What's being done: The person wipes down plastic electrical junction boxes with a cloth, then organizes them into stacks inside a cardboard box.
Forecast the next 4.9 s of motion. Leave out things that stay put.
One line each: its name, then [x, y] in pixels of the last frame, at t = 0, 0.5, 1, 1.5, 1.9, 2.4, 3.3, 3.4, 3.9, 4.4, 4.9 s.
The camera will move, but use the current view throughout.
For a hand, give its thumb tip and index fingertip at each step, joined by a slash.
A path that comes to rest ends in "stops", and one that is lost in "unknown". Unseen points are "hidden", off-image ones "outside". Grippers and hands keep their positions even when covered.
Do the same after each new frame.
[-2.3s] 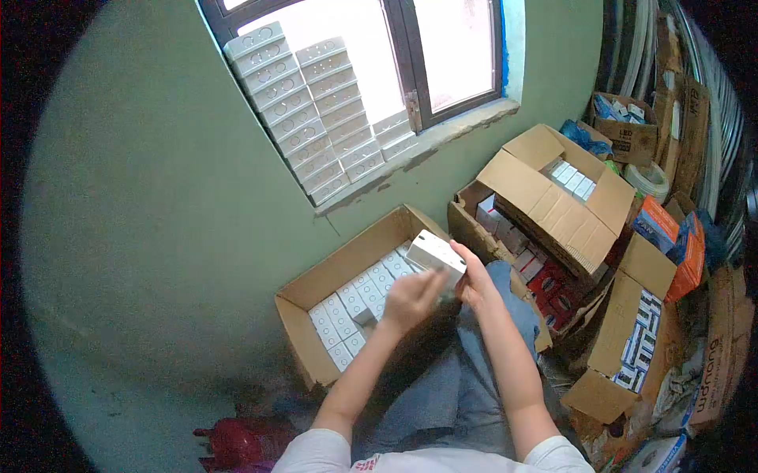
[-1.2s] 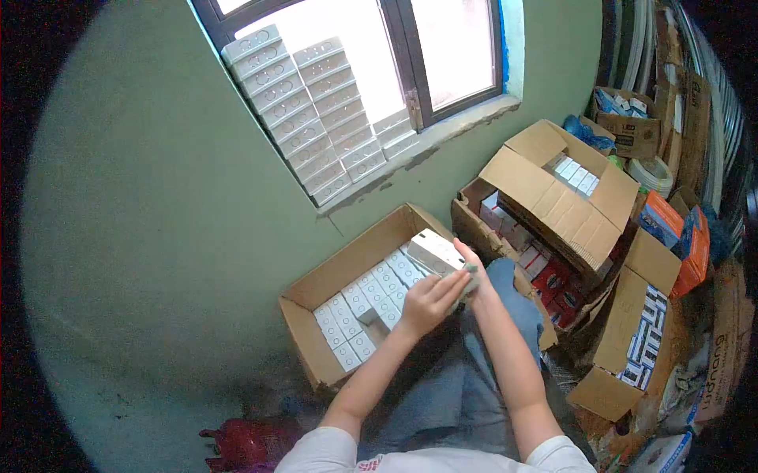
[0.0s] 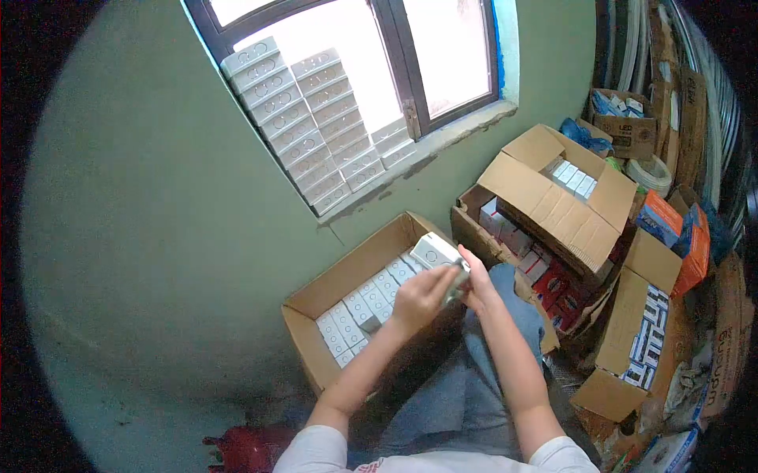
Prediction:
gray-green cloth: [456, 281] [435, 272] [452, 289] [461, 291] [452, 292] [420, 274] [413, 260] [448, 287] [466, 298] [442, 281] [442, 279]
left hand: [440, 286]/[452, 268] [427, 278]/[434, 254] [444, 296]/[453, 272] [446, 293]/[457, 275] [441, 298]/[450, 281] [420, 277]/[423, 256] [416, 270]/[417, 247] [443, 294]/[450, 273] [453, 303]/[466, 285] [434, 290]/[442, 273] [438, 287]/[442, 266]
right hand: [461, 245]/[440, 253] [448, 256]/[435, 261] [451, 252]/[442, 261] [455, 249]/[445, 255] [460, 250]/[445, 256] [460, 249]/[447, 255] [452, 249]/[441, 255] [455, 246]/[444, 251] [458, 248]/[445, 252] [455, 249]/[440, 250] [461, 245]/[443, 249]

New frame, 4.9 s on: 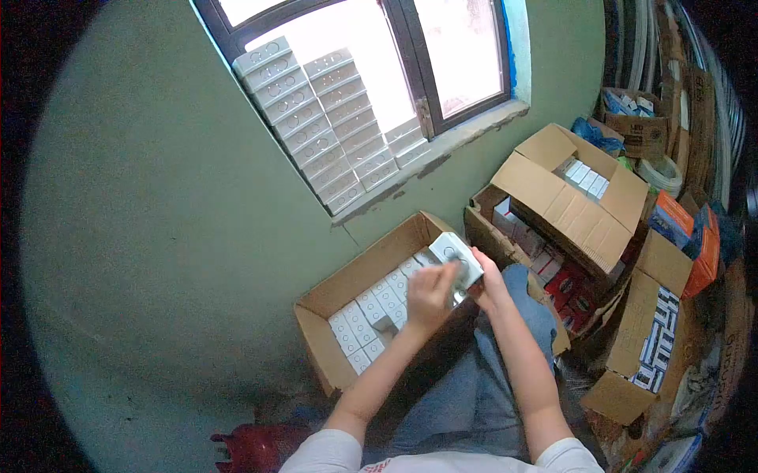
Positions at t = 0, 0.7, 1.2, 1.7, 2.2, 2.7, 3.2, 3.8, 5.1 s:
white plastic junction box: [456, 259] [460, 259] [447, 254] [479, 243] [475, 249] [473, 253] [460, 251] [466, 250] [482, 251]
gray-green cloth: [456, 279] [445, 265] [430, 260] [420, 262] [451, 266] [472, 287] [467, 278] [478, 284] [479, 282]
left hand: [452, 286]/[457, 266] [440, 272]/[449, 253] [425, 262]/[428, 248] [426, 264]/[413, 243] [454, 271]/[446, 249] [466, 288]/[469, 267] [459, 283]/[462, 262] [466, 286]/[474, 265] [468, 292]/[476, 267]
right hand: [475, 245]/[457, 249] [477, 245]/[457, 248] [470, 243]/[451, 245] [503, 241]/[472, 234] [492, 244]/[464, 242] [498, 239]/[469, 240] [487, 242]/[454, 248] [488, 246]/[455, 249] [503, 245]/[470, 237]

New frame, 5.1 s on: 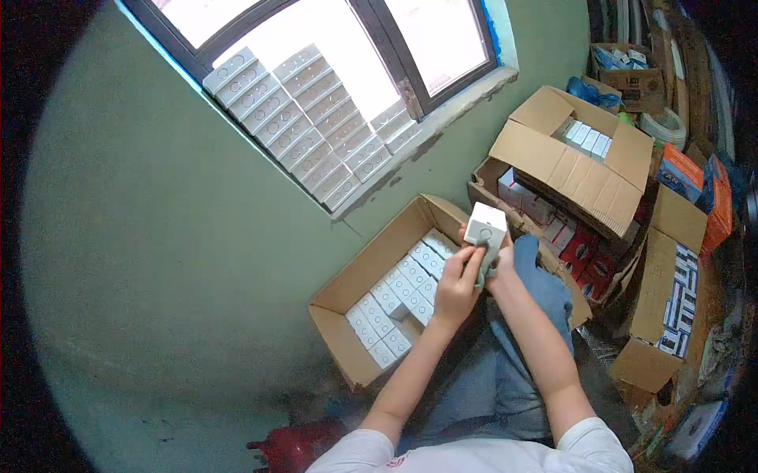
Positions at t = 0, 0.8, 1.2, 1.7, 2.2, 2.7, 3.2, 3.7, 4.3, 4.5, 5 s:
white plastic junction box: [486, 228] [474, 228] [462, 232] [463, 234] [452, 253] [458, 237] [463, 239] [455, 253] [463, 239] [457, 251] [460, 240]
gray-green cloth: [484, 263] [483, 267] [435, 256] [455, 265] [438, 247] [457, 254] [449, 246] [430, 245] stops
left hand: [474, 273]/[478, 247] [464, 272]/[469, 248] [437, 262]/[429, 240] [447, 271]/[453, 245] [438, 255]/[436, 229] [451, 257]/[451, 236] [447, 251]/[447, 228] [434, 248]/[431, 229] [438, 247]/[434, 231] [435, 240]/[433, 227] [433, 245]/[433, 234]
right hand: [507, 219]/[471, 215] [498, 216]/[467, 217] [458, 233]/[467, 219] [452, 254]/[469, 220] [444, 271]/[451, 234] [456, 256]/[465, 219] [458, 257]/[466, 220] [448, 269]/[454, 231] [449, 259]/[470, 227] [445, 272]/[456, 235] [448, 261]/[461, 222]

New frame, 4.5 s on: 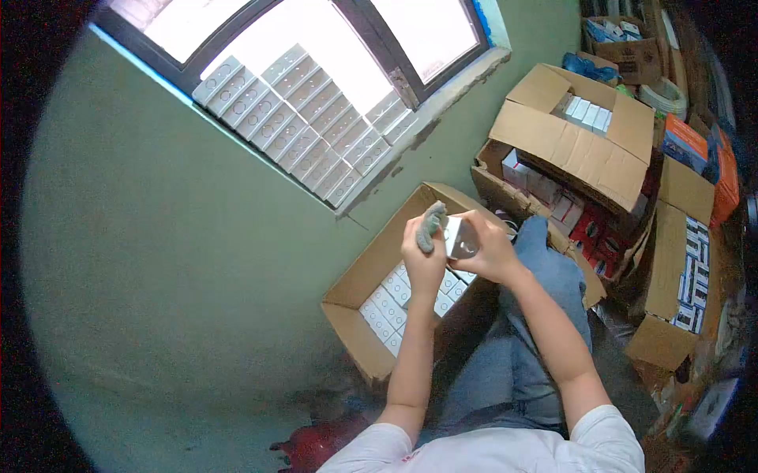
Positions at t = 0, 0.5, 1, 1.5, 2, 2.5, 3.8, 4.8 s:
gray-green cloth: [430, 227] [432, 232] [430, 241] [436, 247] [455, 241] [453, 248] [450, 249] [464, 272]
left hand: [438, 228]/[436, 215] [436, 233]/[436, 221] [439, 239]/[431, 226] [446, 247]/[432, 232] [448, 254]/[452, 236] [448, 258]/[450, 248] [450, 263]/[460, 250] [456, 283]/[466, 262]
right hand: [451, 259]/[459, 221] [453, 248]/[464, 208] [459, 218]/[466, 217] [473, 206]/[449, 215] [468, 215]/[460, 209] [465, 217]/[459, 222] stops

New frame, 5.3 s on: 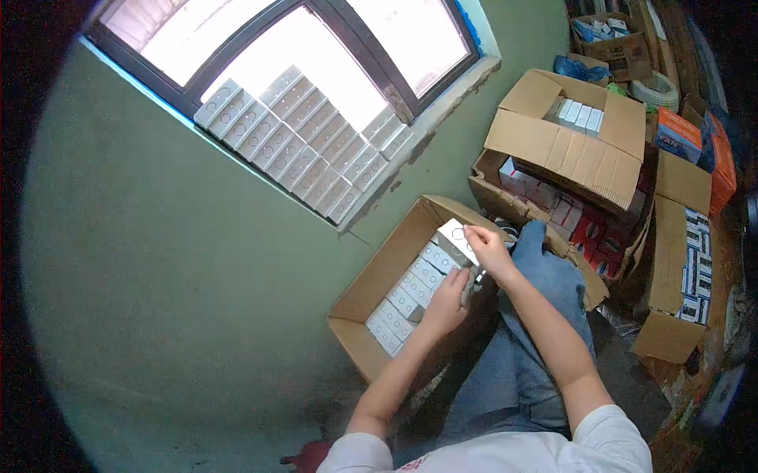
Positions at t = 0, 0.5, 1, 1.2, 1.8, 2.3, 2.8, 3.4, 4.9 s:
white plastic junction box: [459, 245] [465, 225] [457, 246] [458, 252] [460, 250] [469, 235] [468, 230] [457, 238] [460, 228]
gray-green cloth: [468, 285] [433, 258] [464, 275] [465, 280] [469, 276] [456, 265] [468, 262] [459, 270] [470, 259]
left hand: [462, 300]/[467, 270] [441, 266]/[440, 244] [466, 281]/[471, 265] [465, 289]/[473, 276] [467, 280]/[466, 275] [462, 274]/[463, 270] [489, 267]/[484, 256] [449, 276]/[455, 256] [455, 269]/[463, 247]
right hand: [465, 228]/[459, 230] [483, 210]/[463, 216] [469, 221]/[455, 231] [470, 222]/[456, 238] [470, 223]/[464, 236] [487, 210]/[474, 219] [497, 212]/[475, 215] [464, 224]/[462, 224] [477, 218]/[469, 217]

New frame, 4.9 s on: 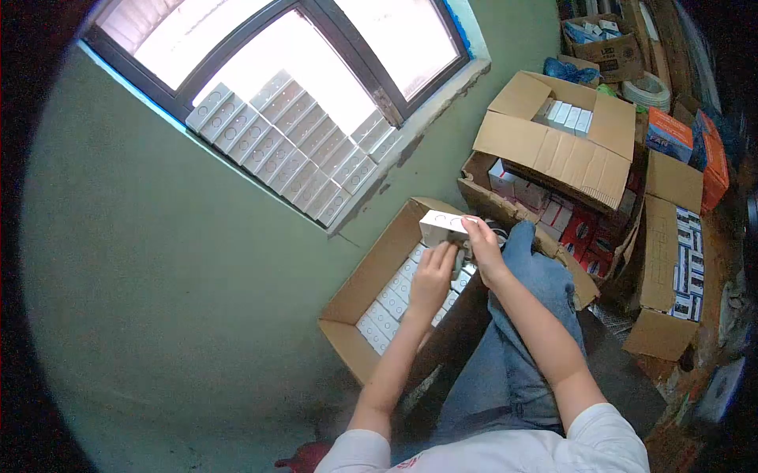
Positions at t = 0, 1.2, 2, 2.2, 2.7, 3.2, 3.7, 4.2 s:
white plastic junction box: [448, 229] [441, 231] [437, 242] [437, 241] [436, 239] [440, 237] [430, 236] [427, 244]
gray-green cloth: [458, 260] [452, 267] [435, 254] [450, 260] [450, 261] [441, 259] [420, 257] [402, 252]
left hand: [443, 270]/[451, 249] [451, 270]/[457, 251] [448, 254]/[447, 243] [454, 262]/[451, 246] [451, 265]/[446, 247] [449, 263]/[451, 260] [421, 245]/[425, 242] [406, 240]/[408, 237]
right hand: [464, 220]/[457, 219] [462, 220]/[453, 221] [459, 224]/[447, 228] [455, 229]/[447, 231] [461, 226]/[449, 229] [464, 226]/[453, 225] [448, 234]/[442, 230] [440, 248]/[438, 239]

